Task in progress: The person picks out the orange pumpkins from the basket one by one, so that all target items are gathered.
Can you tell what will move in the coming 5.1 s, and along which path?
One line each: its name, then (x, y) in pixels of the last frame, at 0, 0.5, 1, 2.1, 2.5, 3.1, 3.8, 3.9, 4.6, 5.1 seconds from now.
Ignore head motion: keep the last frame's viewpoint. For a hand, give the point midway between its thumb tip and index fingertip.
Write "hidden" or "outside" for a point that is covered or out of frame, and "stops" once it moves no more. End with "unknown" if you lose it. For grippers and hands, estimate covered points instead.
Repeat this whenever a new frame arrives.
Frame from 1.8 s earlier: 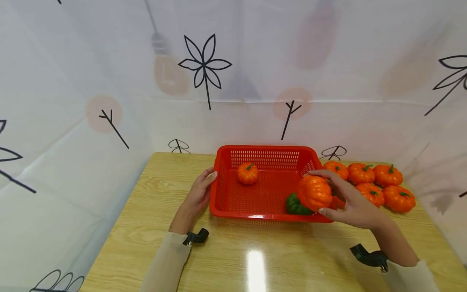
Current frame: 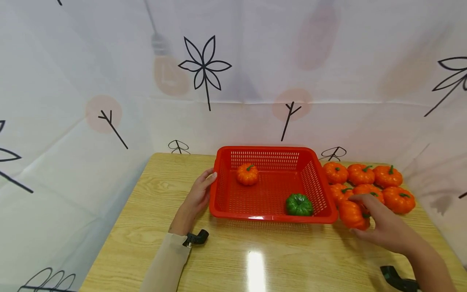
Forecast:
orange pumpkin: (353, 214) (348, 219) (345, 220) (350, 225) stops
right hand: (356, 216) (352, 222) (348, 222) (333, 198) (303, 184) (263, 169) (247, 170) (247, 170) (250, 183) (248, 183)

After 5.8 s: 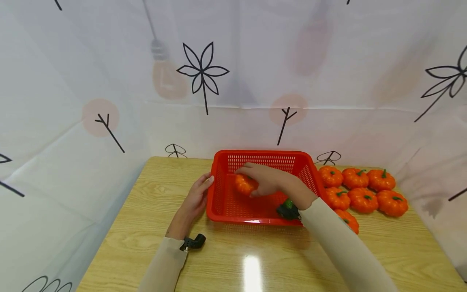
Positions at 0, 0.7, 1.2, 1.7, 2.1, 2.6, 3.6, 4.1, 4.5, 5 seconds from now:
orange pumpkin: (246, 184) (261, 191) (282, 199) (299, 205) (314, 206) (328, 206) (354, 203) (368, 205) (371, 214) (372, 222)
right hand: (248, 186) (264, 193) (284, 201) (303, 206) (316, 206) (330, 206) (358, 204) (372, 207) (377, 215) (378, 224)

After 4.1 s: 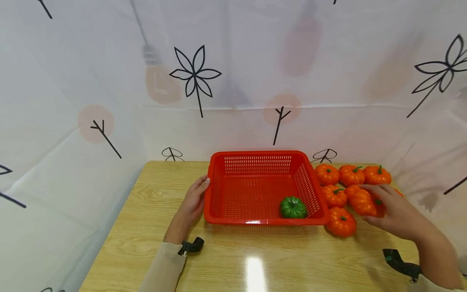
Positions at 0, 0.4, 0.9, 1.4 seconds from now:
orange pumpkin: (364, 202) (368, 210) (369, 218) (369, 222)
right hand: (368, 203) (374, 212) (375, 221) (378, 224)

